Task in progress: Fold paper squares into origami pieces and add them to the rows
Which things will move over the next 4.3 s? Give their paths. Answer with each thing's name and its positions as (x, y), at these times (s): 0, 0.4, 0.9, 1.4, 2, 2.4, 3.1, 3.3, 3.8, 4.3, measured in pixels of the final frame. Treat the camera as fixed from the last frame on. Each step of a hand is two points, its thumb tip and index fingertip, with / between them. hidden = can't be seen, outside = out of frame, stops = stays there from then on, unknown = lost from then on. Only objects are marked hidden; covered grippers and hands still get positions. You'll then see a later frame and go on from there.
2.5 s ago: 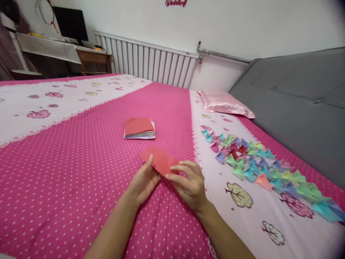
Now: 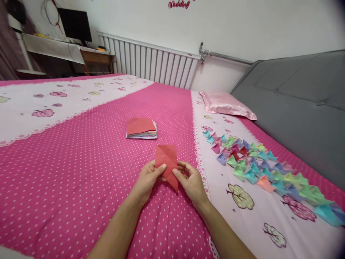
red origami paper: (168, 163) (174, 173) (177, 175) (176, 178) (169, 181) (172, 182) (171, 186) (171, 186) (170, 178) (179, 179)
left hand: (169, 165)/(170, 166) (174, 172)/(178, 169) (175, 172)/(175, 172) (174, 174)/(173, 176) (174, 171)/(169, 172) (174, 174)/(167, 165) (176, 175)/(172, 175) (175, 173)/(175, 172) (170, 167)/(171, 169) (173, 169)/(170, 178)
right hand: (174, 170)/(175, 163) (179, 168)/(177, 162) (185, 164)/(187, 152) (187, 169)/(182, 164) (183, 173)/(180, 170) (183, 171)/(184, 175) (177, 173)/(176, 173) (177, 174)/(176, 173) (185, 166)/(183, 167) (194, 159)/(190, 156)

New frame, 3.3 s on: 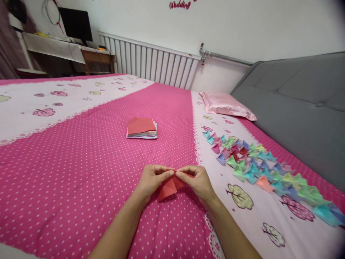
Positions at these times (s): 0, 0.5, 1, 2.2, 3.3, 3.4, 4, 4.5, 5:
red origami paper: (171, 185) (171, 178) (179, 178) (180, 179) (179, 175) (179, 176) (173, 171) (174, 181) (176, 182)
left hand: (175, 172)/(175, 172) (171, 166)/(171, 168) (173, 168)/(170, 177) (174, 167)/(171, 178) (183, 182)/(184, 162) (179, 176)/(183, 162) (166, 167)/(170, 155) (177, 173)/(175, 159) (181, 178)/(175, 159)
right hand: (177, 173)/(176, 173) (185, 165)/(183, 167) (194, 159)/(191, 156) (172, 175)/(173, 163) (184, 174)/(179, 162) (183, 173)/(177, 161) (185, 174)/(174, 161) (178, 170)/(176, 169) (180, 168)/(177, 171)

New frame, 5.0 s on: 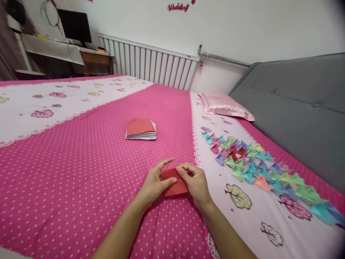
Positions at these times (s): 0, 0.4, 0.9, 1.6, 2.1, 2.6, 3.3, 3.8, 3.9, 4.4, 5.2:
red origami paper: (175, 183) (180, 175) (173, 165) (171, 174) (170, 174) (171, 173) (174, 176) (173, 174) (173, 173) (173, 173) (172, 178)
left hand: (179, 179)/(174, 160) (182, 185)/(182, 184) (177, 176)/(177, 171) (167, 164)/(172, 167) (167, 165)/(172, 167) (168, 165)/(172, 170) (175, 172)/(179, 173) (169, 166)/(176, 170) (168, 165)/(176, 170) (167, 164)/(175, 168) (172, 169)/(174, 169)
right hand: (179, 168)/(176, 171) (186, 163)/(184, 167) (179, 167)/(177, 165) (183, 168)/(175, 163) (182, 175)/(177, 167) (179, 171)/(175, 170) (177, 170)/(181, 173) (179, 169)/(185, 165) (180, 168)/(186, 165) (181, 166)/(183, 166) (182, 170)/(185, 162)

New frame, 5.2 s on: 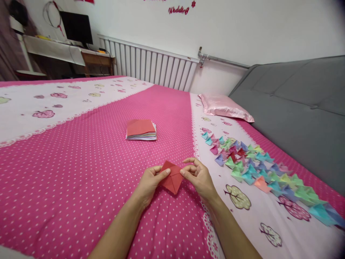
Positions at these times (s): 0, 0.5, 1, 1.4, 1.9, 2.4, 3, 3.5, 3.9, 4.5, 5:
red origami paper: (172, 178) (170, 171) (174, 166) (172, 165) (174, 167) (169, 174) (168, 173) (168, 173) (168, 173) (169, 173) (174, 176)
left hand: (172, 170)/(174, 170) (169, 169)/(171, 165) (172, 171)/(174, 168) (174, 174)/(176, 167) (163, 161)/(174, 168) (166, 167)/(171, 165) (162, 166)/(167, 163) (162, 166)/(167, 163) (163, 166)/(168, 163) (164, 166)/(169, 164) (166, 168)/(174, 168)
right hand: (182, 170)/(185, 163) (165, 180)/(168, 168) (178, 170)/(176, 167) (176, 172)/(178, 161) (185, 169)/(181, 165) (181, 177)/(172, 171) (181, 182)/(173, 169) (181, 178)/(174, 170) (180, 178)/(174, 171) (179, 173)/(174, 170) (176, 171)/(178, 173)

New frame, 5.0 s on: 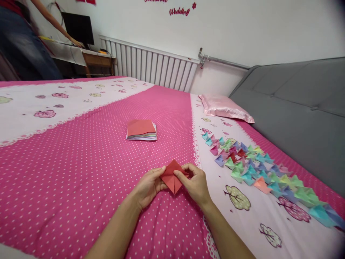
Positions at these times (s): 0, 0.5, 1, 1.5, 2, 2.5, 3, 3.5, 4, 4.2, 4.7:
red origami paper: (174, 176) (173, 178) (171, 176) (170, 178) (172, 181) (173, 184) (167, 174) (167, 174) (169, 180) (167, 182) (165, 180)
left hand: (166, 168)/(174, 168) (174, 173)/(177, 173) (172, 172)/(175, 170) (169, 167)/(173, 172) (172, 170)/(175, 176) (175, 175)/(176, 181) (167, 167)/(169, 169) (170, 170)/(172, 172) (174, 174)/(175, 175) (172, 172)/(172, 176) (168, 167)/(170, 174)
right hand: (176, 171)/(178, 173) (175, 171)/(183, 170) (175, 172)/(178, 170) (175, 171)/(176, 174) (176, 172)/(174, 170) (178, 169)/(176, 169) (179, 177)/(171, 173) (174, 173)/(174, 172) (175, 173)/(181, 170) (173, 176)/(179, 171) (176, 169)/(177, 168)

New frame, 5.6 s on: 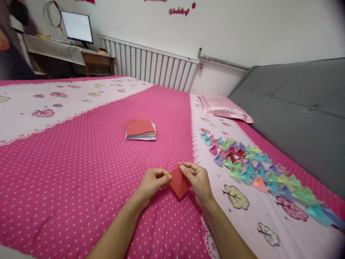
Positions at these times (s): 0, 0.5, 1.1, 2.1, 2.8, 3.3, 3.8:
red origami paper: (180, 181) (181, 182) (176, 166) (169, 169) (169, 169) (172, 166) (169, 165)
left hand: (173, 175)/(171, 181) (176, 178)/(174, 184) (173, 172)/(172, 172) (173, 173)/(173, 169) (173, 174)/(172, 165) (172, 171)/(171, 172) (171, 170)/(171, 168)
right hand: (181, 166)/(180, 165) (183, 165)/(182, 168) (178, 170)/(176, 167) (177, 172)/(174, 162) (178, 171)/(173, 172) (179, 169)/(178, 163) (182, 169)/(179, 165)

